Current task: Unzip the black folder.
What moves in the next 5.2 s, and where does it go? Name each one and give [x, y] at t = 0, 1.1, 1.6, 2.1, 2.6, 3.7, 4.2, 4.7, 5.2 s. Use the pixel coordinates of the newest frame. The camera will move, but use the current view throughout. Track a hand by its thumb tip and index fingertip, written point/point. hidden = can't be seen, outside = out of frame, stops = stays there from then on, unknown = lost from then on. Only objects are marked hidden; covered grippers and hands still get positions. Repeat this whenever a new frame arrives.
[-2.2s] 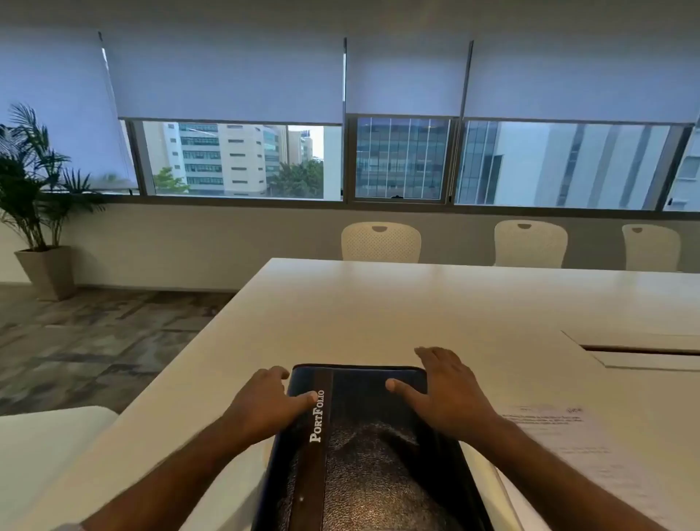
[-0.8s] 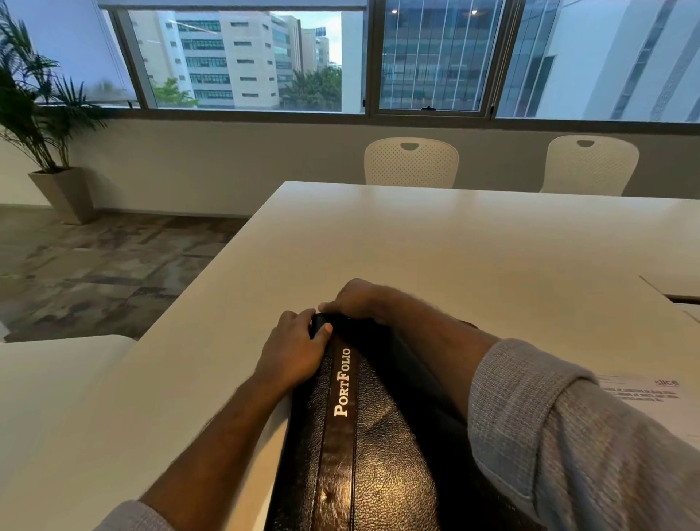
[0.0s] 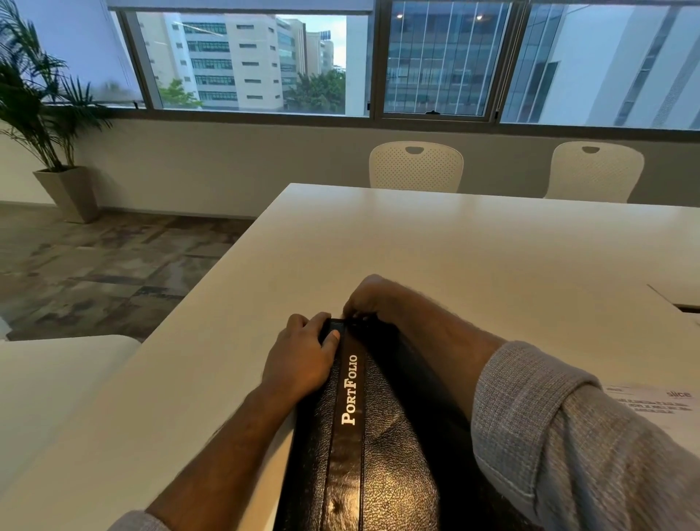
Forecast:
black zippered portfolio folder: [405, 438] [412, 441] [412, 446] [409, 442] [413, 439] [415, 445] [419, 452] [425, 472] [428, 496]
left hand: [337, 326]/[327, 306] [337, 327]/[326, 308] [402, 346]/[391, 306] [424, 371]/[409, 322] [424, 369]/[409, 322] [424, 368]/[408, 322] [425, 367]/[407, 321] [514, 504]/[478, 400] [516, 519]/[475, 408]
right hand: [344, 317]/[352, 313] [434, 321]/[440, 316] [454, 319]/[462, 319] [482, 331]/[482, 320] [498, 348]/[499, 347] [532, 398]/[514, 394] [553, 453]/[535, 441] [552, 461]/[544, 453] [567, 500]/[554, 496]

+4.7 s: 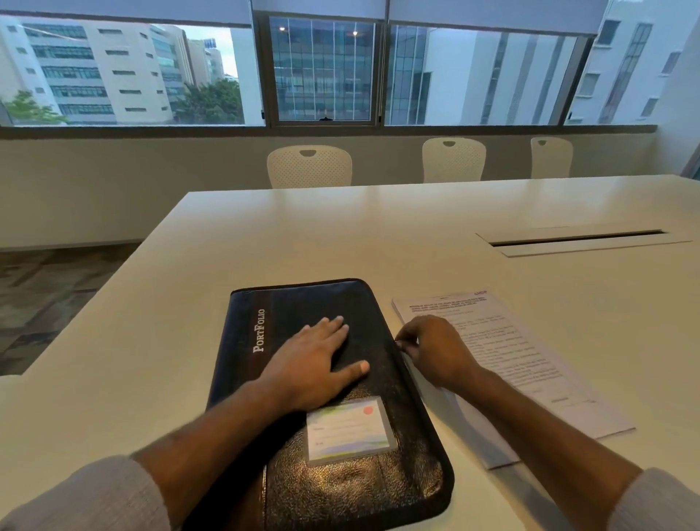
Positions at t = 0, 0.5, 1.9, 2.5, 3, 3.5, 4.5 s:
black zippered portfolio folder: [317, 372] [319, 384] [314, 384] [320, 378] [320, 379] [320, 384] [313, 388]
left hand: [367, 365]/[350, 318] [370, 373]/[349, 324] [385, 464]/[377, 382] [394, 437]/[377, 368] [393, 435]/[376, 368] [280, 465]/[288, 382] [282, 465]/[281, 386]
right hand: [398, 342]/[394, 340] [405, 359]/[399, 361] [439, 433]/[434, 440] [411, 489]/[408, 485] [367, 495]/[367, 494] [370, 499]/[369, 515] outside

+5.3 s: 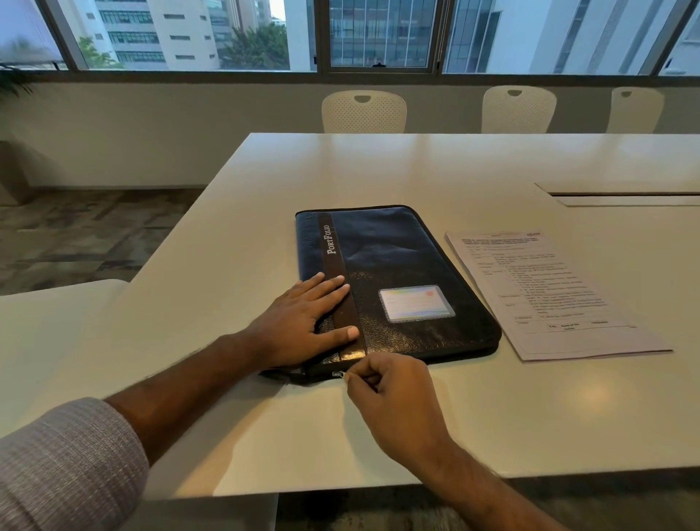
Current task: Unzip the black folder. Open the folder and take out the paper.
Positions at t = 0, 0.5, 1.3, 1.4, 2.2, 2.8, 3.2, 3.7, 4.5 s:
black zippered portfolio folder: [381, 279] [383, 278] [381, 279] [381, 280] [392, 282] [362, 287] [320, 292] [309, 297] [311, 291]
left hand: [355, 329]/[348, 280] [357, 327]/[350, 281] [358, 326]/[356, 285] [363, 326]/[370, 291] [464, 370]/[428, 302] [377, 236]/[367, 222] [239, 265]/[238, 270] [183, 331]/[192, 390] [291, 304]/[274, 309]
right hand: [345, 371]/[340, 378] [305, 391]/[303, 398] [468, 307]/[466, 319] [480, 306]/[482, 314] [484, 322]/[491, 309] [430, 323]/[437, 300] [423, 329]/[432, 299] [422, 333]/[428, 302] [417, 336]/[426, 303]

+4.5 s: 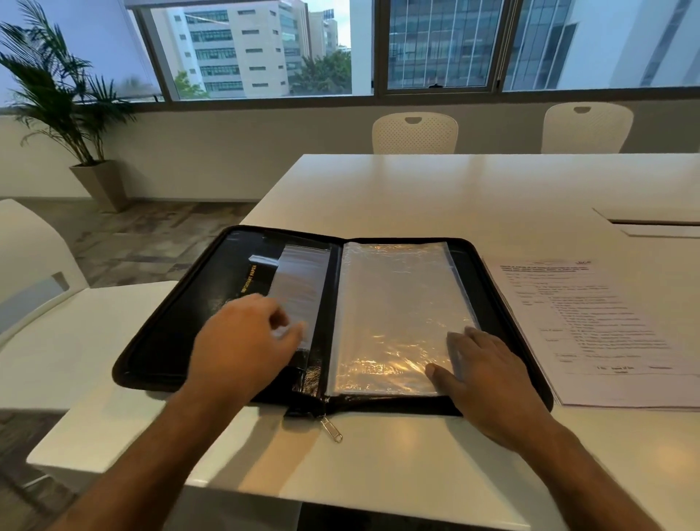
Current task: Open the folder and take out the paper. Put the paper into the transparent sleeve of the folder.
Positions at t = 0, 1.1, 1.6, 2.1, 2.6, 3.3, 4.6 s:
stack of printed papers: [588, 325] [575, 328] [584, 329] [593, 316] [595, 182] [462, 177] [443, 181]
left hand: [306, 319]/[291, 322] [526, 333]/[512, 299] [569, 375]/[534, 365] [563, 369]/[539, 359] [493, 232]/[448, 235] [407, 180]/[414, 171] [425, 173]/[411, 161]
right hand: [428, 363]/[443, 330] [622, 336]/[660, 338] [617, 341]/[663, 348] [658, 295]/[655, 286] [693, 170]/[694, 153] [503, 207]/[495, 174] [442, 143]/[452, 142]

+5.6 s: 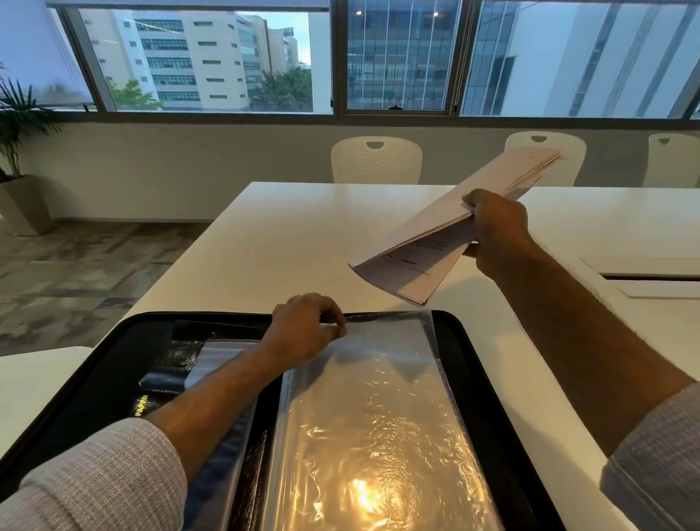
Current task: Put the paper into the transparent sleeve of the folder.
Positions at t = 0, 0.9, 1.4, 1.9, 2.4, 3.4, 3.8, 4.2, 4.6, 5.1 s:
stack of printed papers: [448, 228] [402, 242] [374, 226] [369, 252] [382, 204] [351, 249] [367, 269] [356, 268] [367, 243] [364, 185]
left hand: [347, 327]/[345, 324] [344, 325]/[345, 319] [346, 329]/[350, 323] [345, 324]/[345, 315] [344, 338]/[344, 335] [338, 320]/[342, 315] [359, 307]/[342, 282] [319, 284]/[324, 275] [325, 283]/[320, 271] [329, 217]/[322, 207]
right hand: [462, 200]/[484, 196] [397, 225]/[410, 213] [367, 206]/[373, 189] [350, 222]/[361, 206] [377, 187]/[384, 167] [326, 227]/[334, 212] [329, 207]/[347, 222] [378, 248]/[365, 227] [394, 215]/[384, 174] [381, 154]/[379, 167]

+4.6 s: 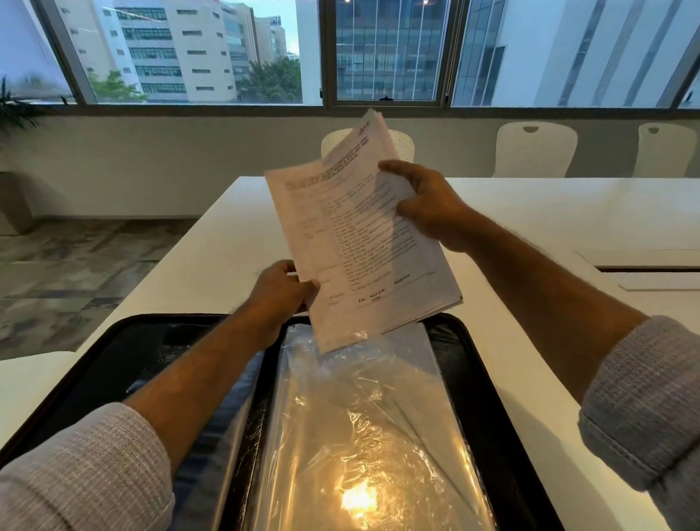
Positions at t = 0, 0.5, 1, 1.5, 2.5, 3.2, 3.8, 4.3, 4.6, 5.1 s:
stack of printed papers: [359, 241] [355, 180] [382, 175] [416, 182] [376, 210] [362, 236] [374, 287] [373, 308] [374, 324] [370, 335]
transparent plastic sleeve: [364, 427] [364, 427] [364, 427] [364, 427] [376, 434] [373, 441] [375, 444] [363, 450] stops
left hand: [315, 283]/[311, 271] [318, 215]/[310, 204] [368, 190]/[360, 173] [345, 268]/[343, 257] [343, 320]/[346, 317] [343, 313]/[346, 313] [330, 277]/[336, 288] [315, 330]/[311, 286] [319, 311]/[322, 303] [325, 325]/[324, 305]
right hand: [387, 211]/[376, 167] [372, 146]/[370, 160] [341, 157]/[366, 156] [418, 150]/[425, 146] [383, 195]/[383, 192] [359, 215]/[367, 202] [390, 261]/[379, 237] [400, 277]/[399, 226] [417, 298]/[424, 273] [420, 312]/[416, 313]

